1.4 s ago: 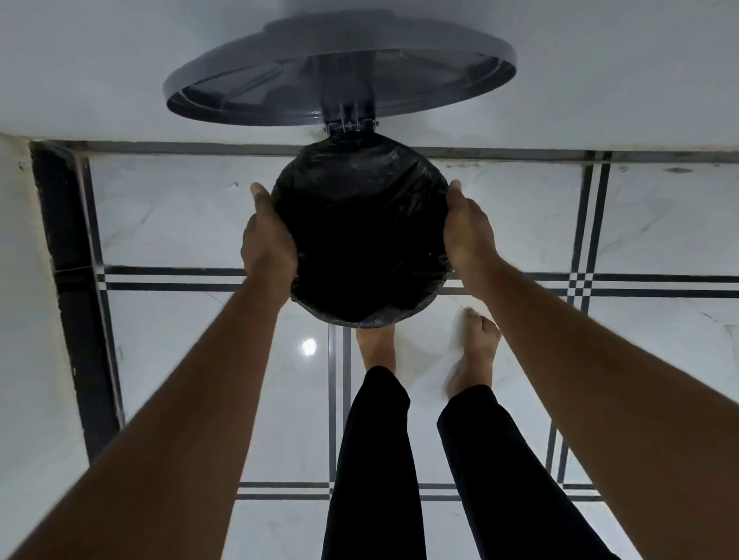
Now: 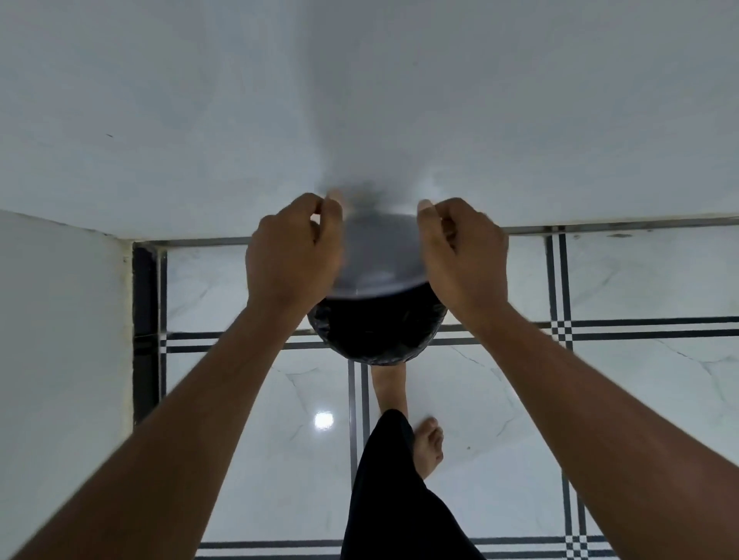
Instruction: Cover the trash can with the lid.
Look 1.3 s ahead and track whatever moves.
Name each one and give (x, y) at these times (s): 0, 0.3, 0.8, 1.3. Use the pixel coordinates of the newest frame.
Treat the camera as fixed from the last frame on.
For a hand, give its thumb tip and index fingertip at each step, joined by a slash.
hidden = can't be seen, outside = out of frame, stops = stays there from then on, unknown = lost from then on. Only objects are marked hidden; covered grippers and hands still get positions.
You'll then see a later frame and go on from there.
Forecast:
gray round trash can lid: (376, 252) (376, 293) (383, 290) (389, 290)
left hand: (332, 199)/(334, 227) (350, 276)/(351, 279) (376, 296)/(349, 265) (380, 277)/(355, 245)
right hand: (428, 203)/(424, 234) (420, 265)/(416, 275) (391, 299)/(416, 262) (414, 271)/(427, 251)

